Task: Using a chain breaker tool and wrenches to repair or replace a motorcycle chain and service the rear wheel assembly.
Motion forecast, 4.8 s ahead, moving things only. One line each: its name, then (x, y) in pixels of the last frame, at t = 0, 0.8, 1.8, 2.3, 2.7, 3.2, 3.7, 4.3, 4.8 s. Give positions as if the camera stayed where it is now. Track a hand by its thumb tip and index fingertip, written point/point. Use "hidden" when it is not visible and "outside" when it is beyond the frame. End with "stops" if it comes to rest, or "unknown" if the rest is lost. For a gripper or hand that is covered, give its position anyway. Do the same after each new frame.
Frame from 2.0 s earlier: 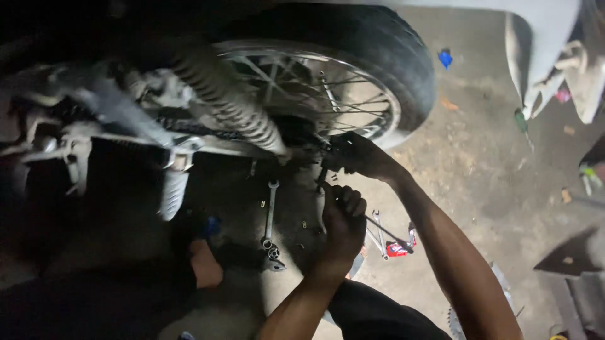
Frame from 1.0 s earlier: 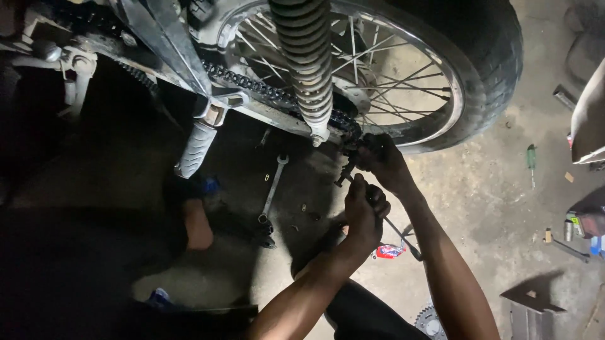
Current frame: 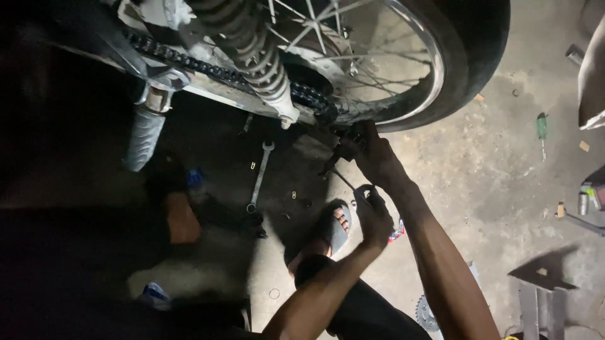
dark metal chain breaker tool: (341, 149) (383, 147) (372, 140) (363, 140) (358, 142) (361, 154) (389, 170) (403, 171) (414, 170)
long steel open-end wrench: (361, 195) (346, 180) (399, 231) (404, 223) (399, 215) (386, 225) (394, 237) (335, 163) (346, 169)
black motorcycle drive chain: (236, 81) (304, 103) (313, 103) (310, 101) (308, 100) (305, 105) (316, 109) (328, 110) (336, 115)
left hand: (370, 192)/(368, 186) (355, 182)/(356, 177) (366, 191)/(393, 217) (359, 179)/(383, 198) (364, 173)/(381, 194) (429, 227)/(422, 256) (438, 262)/(432, 280) (331, 161)/(332, 163) (346, 175)/(355, 169)
right hand: (343, 141)/(353, 132) (393, 130)/(392, 123) (391, 128)/(384, 109) (375, 131)/(377, 112) (357, 132)/(367, 121) (369, 148)/(376, 121) (394, 171)/(404, 131) (407, 162)/(413, 141) (414, 160)/(417, 140)

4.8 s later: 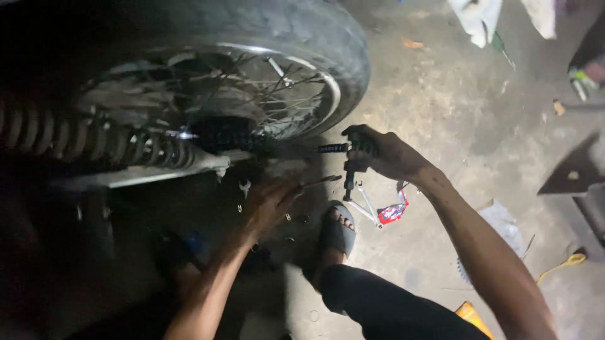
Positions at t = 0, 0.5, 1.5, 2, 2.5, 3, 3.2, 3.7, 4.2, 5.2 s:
dark metal chain breaker tool: (355, 162) (385, 162) (350, 158) (378, 155) (383, 163) (387, 165) (386, 170) (362, 173) (367, 168) (384, 166)
long steel open-end wrench: (296, 188) (340, 212) (307, 184) (340, 197) (373, 190) (371, 183) (354, 187) (338, 186) (347, 201) (359, 201)
black motorcycle drive chain: (260, 145) (298, 155) (284, 157) (310, 156) (335, 148) (350, 145) (344, 147) (309, 138) (310, 139) (341, 134)
left hand: (297, 194)/(304, 184) (343, 198)/(342, 209) (319, 193)/(315, 193) (344, 199)/(347, 203) (379, 194)/(380, 190) (375, 192)/(377, 185) (355, 195)/(361, 186) (349, 191)/(346, 186) (355, 210)/(360, 209) (377, 211)/(368, 207)
right hand: (349, 154)/(347, 133) (398, 139)/(380, 133) (340, 152)/(340, 139) (401, 143)/(367, 148) (400, 153)/(380, 133) (405, 155)/(384, 137) (399, 160)/(377, 142) (369, 166)/(358, 156) (379, 154)/(362, 140) (388, 141)/(379, 150)

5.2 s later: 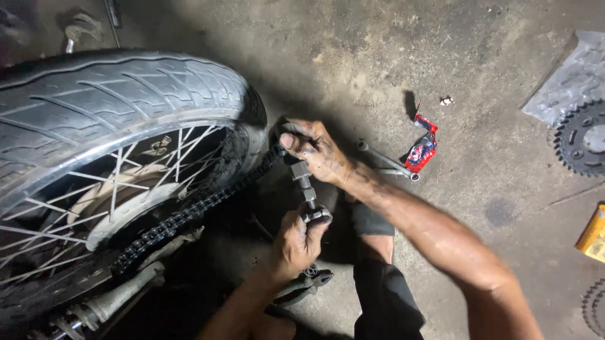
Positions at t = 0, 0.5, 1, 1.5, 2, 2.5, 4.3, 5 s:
dark metal chain breaker tool: (300, 168) (311, 168) (299, 162) (299, 164) (307, 168) (307, 155) (307, 158) (305, 152)
long steel open-end wrench: (302, 222) (277, 230) (285, 233) (306, 219) (275, 230) (290, 225) (275, 216) (311, 205)
left hand: (329, 221)/(325, 214) (317, 198)/(310, 198) (319, 222)/(311, 222) (319, 208)/(327, 214) (313, 207)/(309, 202) (316, 220)/(303, 218) (316, 200)/(310, 202) (326, 197)/(333, 206)
right hand: (279, 139)/(283, 152) (315, 161)/(308, 147) (309, 125)/(305, 136) (284, 134)/(279, 142) (309, 142)/(301, 145) (294, 142)/(294, 136) (333, 107)/(317, 114) (289, 121)/(288, 114)

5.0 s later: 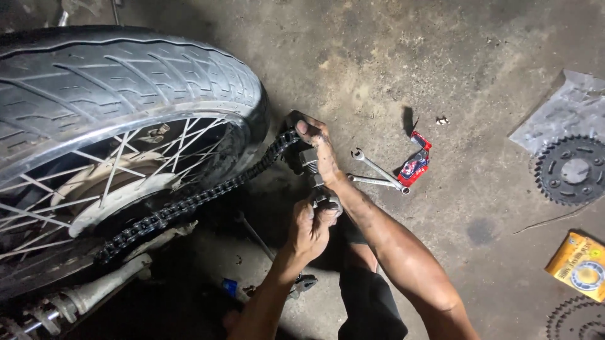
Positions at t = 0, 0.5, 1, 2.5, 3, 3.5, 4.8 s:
dark metal chain breaker tool: (307, 156) (307, 162) (303, 159) (295, 164) (301, 165) (304, 159) (313, 153)
long steel open-end wrench: (314, 212) (295, 213) (299, 221) (305, 215) (258, 223) (292, 227) (270, 201)
left hand: (331, 204)/(336, 214) (325, 209)/(312, 208) (323, 219)/(307, 224) (324, 209)/(325, 216) (300, 201)/(295, 197) (314, 227)/(304, 230) (312, 192)/(307, 198)
right hand: (295, 123)/(293, 115) (311, 134)/(304, 133) (317, 122)/(303, 130) (281, 133)/(273, 128) (300, 145)/(302, 143) (296, 138)/(289, 131) (325, 99)/(336, 105)

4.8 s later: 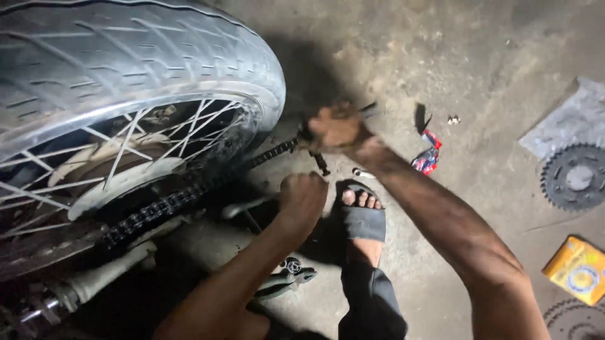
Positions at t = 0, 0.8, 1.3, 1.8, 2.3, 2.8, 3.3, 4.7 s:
dark metal chain breaker tool: (315, 149) (308, 154) (315, 158) (297, 165) (300, 165) (315, 161) (302, 154) (301, 157)
long steel open-end wrench: (271, 197) (311, 200) (274, 210) (300, 218) (310, 211) (302, 202) (303, 208) (283, 212)
left hand: (313, 189)/(308, 195) (331, 199)/(332, 202) (313, 193)/(309, 194) (324, 219)/(310, 226) (328, 203)/(332, 221) (323, 199)/(308, 198) (324, 201)/(313, 218) (305, 200)/(300, 209)
right hand: (328, 96)/(339, 102) (300, 123)/(296, 115) (323, 144)/(320, 135) (289, 136)/(290, 145) (295, 123)/(290, 139) (307, 132)/(308, 144) (309, 131)/(303, 125) (331, 108)/(322, 128)

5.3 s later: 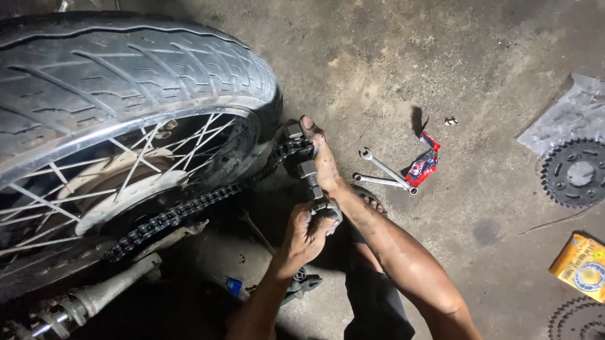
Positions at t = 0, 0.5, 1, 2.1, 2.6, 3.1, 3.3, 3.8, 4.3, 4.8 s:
dark metal chain breaker tool: (306, 167) (307, 166) (312, 156) (311, 166) (325, 157) (294, 178) (291, 179) (293, 173) (299, 171) (293, 158)
long steel open-end wrench: (314, 213) (298, 209) (303, 219) (306, 210) (290, 207) (282, 222) (282, 229) (291, 220) (296, 216) (283, 203)
black motorcycle drive chain: (203, 201) (199, 199) (198, 196) (203, 200) (202, 195) (197, 198) (194, 201) (192, 201) (188, 204) (184, 208)
left hand: (333, 211)/(335, 220) (327, 205)/(311, 208) (328, 219)/(314, 223) (339, 206)/(329, 204) (318, 192)/(315, 186) (302, 219)/(296, 206) (297, 229)/(291, 232) (312, 218)/(312, 223) (328, 216)/(315, 219) (298, 196)/(296, 201)
right hand: (307, 122)/(300, 121) (320, 137)/(316, 132) (325, 116)/(320, 132) (318, 117)/(310, 138) (317, 129)/(327, 139) (281, 169)/(282, 150) (282, 172)/(274, 148) (287, 157)/(281, 134) (298, 157)/(292, 128) (278, 153)/(280, 139)

